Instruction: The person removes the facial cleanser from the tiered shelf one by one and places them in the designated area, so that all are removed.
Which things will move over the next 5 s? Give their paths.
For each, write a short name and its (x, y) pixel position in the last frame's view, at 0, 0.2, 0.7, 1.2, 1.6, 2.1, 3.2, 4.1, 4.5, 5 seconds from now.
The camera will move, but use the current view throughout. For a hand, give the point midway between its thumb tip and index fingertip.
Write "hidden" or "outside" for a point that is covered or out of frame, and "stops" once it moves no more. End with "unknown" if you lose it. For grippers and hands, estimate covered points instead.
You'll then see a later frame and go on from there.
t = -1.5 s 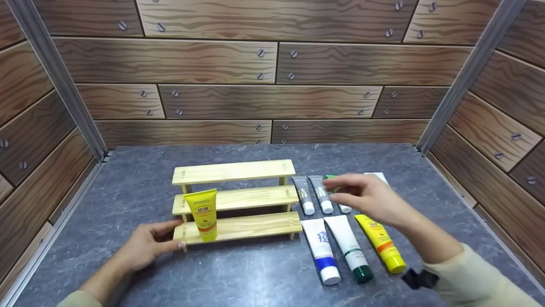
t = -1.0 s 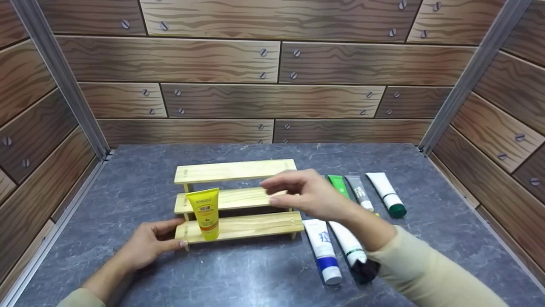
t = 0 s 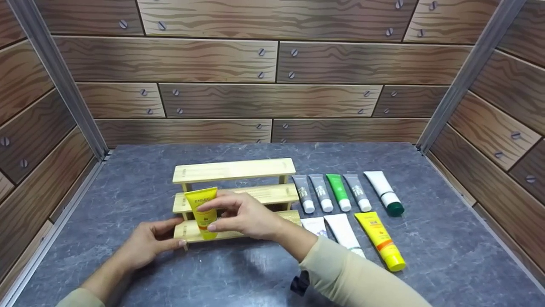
yellow facial cleanser tube with orange stripe: (204, 214) (204, 214) (208, 212) (219, 213) (235, 208) (274, 196) (351, 188) (389, 198) (400, 209) (404, 220)
right hand: (214, 221) (210, 224) (212, 218) (224, 205) (240, 200) (277, 190) (351, 180) (388, 189) (398, 199) (401, 209)

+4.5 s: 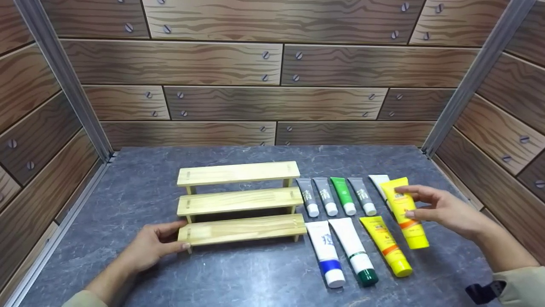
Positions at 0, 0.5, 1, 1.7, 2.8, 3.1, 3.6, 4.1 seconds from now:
yellow facial cleanser tube with orange stripe: (406, 213) (410, 225) (414, 237) (418, 246) stops
right hand: (404, 204) (407, 214) (408, 224) (413, 234) (412, 235) (413, 234) (415, 233) (417, 232)

